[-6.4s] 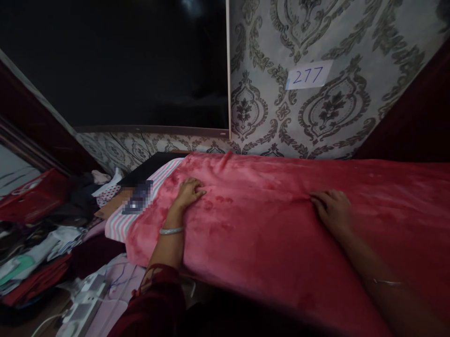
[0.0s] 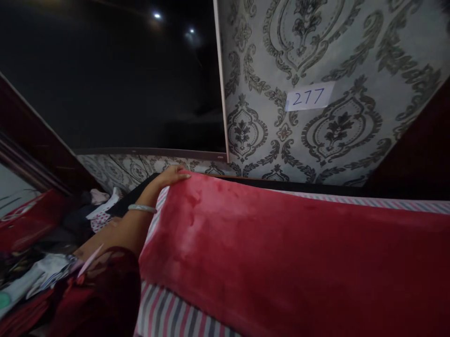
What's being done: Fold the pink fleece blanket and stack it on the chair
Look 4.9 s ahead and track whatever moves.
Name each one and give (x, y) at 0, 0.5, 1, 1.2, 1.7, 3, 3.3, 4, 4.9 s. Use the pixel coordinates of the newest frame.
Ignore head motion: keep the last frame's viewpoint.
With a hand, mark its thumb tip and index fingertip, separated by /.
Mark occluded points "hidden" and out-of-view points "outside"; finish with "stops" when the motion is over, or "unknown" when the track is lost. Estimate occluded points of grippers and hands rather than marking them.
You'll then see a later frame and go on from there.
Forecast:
pink fleece blanket: (316, 262) (327, 256) (324, 268) (323, 274) (353, 291) (373, 299) (390, 298) (379, 268) (410, 282)
left hand: (192, 176)/(187, 176) (197, 188)/(193, 187) unknown

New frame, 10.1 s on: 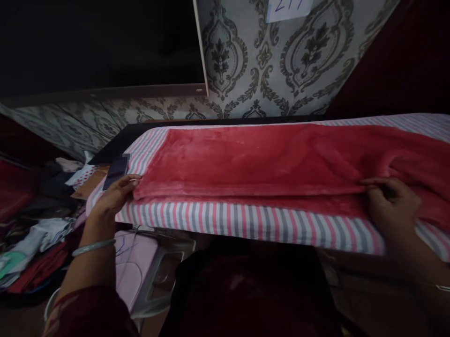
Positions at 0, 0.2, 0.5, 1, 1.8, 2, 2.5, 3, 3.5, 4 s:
pink fleece blanket: (302, 166) (302, 166) (307, 167) (320, 167) (312, 168) (315, 168) (313, 169) (296, 168) (271, 168) (265, 165)
left hand: (146, 182)/(140, 181) (150, 184)/(143, 181) (148, 183)/(142, 181) (154, 175)/(150, 177) (223, 194)/(227, 189) (221, 193)/(226, 190) (215, 194)/(219, 189) (206, 196)/(212, 192) (192, 199)/(194, 193) (144, 192)/(141, 194)
right hand: (366, 186)/(359, 183) (362, 187)/(354, 185) (371, 191)/(362, 189) (367, 194)/(359, 186) (321, 198)/(311, 193) (324, 201)/(313, 198) (326, 206)/(317, 204) (309, 205)/(301, 200) (296, 209)/(288, 200) (265, 206)/(259, 195)

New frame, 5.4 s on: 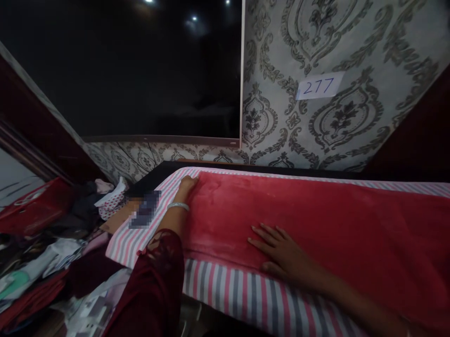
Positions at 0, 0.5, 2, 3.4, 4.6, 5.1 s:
pink fleece blanket: (330, 234) (331, 237) (309, 229) (328, 236) (328, 243) (326, 245)
left hand: (198, 176)/(192, 180) (201, 177)/(197, 183) (200, 178)/(198, 172) (189, 210)/(185, 203) (180, 231)/(180, 209) (203, 250)/(205, 248)
right hand: (259, 268)/(247, 242) (268, 188)/(266, 177) (264, 191)/(262, 183) (263, 190)/(262, 181) (242, 262)/(232, 262) (242, 258)/(234, 259)

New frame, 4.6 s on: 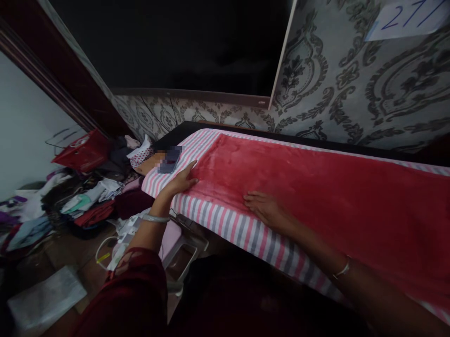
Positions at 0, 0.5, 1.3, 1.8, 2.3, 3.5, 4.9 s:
pink fleece blanket: (337, 206) (335, 206) (338, 206) (353, 210) (411, 222) outside (419, 222)
left hand: (197, 180)/(197, 162) (216, 195)/(218, 195) (200, 185)/(203, 185) (201, 171)/(197, 170) (284, 155)/(296, 143) (356, 236)/(383, 227) (316, 154)/(317, 147)
right hand: (249, 209)/(239, 208) (249, 206)/(242, 207) (224, 213)/(215, 194) (221, 221)/(216, 196) (312, 150)/(292, 150) (345, 177)/(347, 166) (337, 144)/(343, 143)

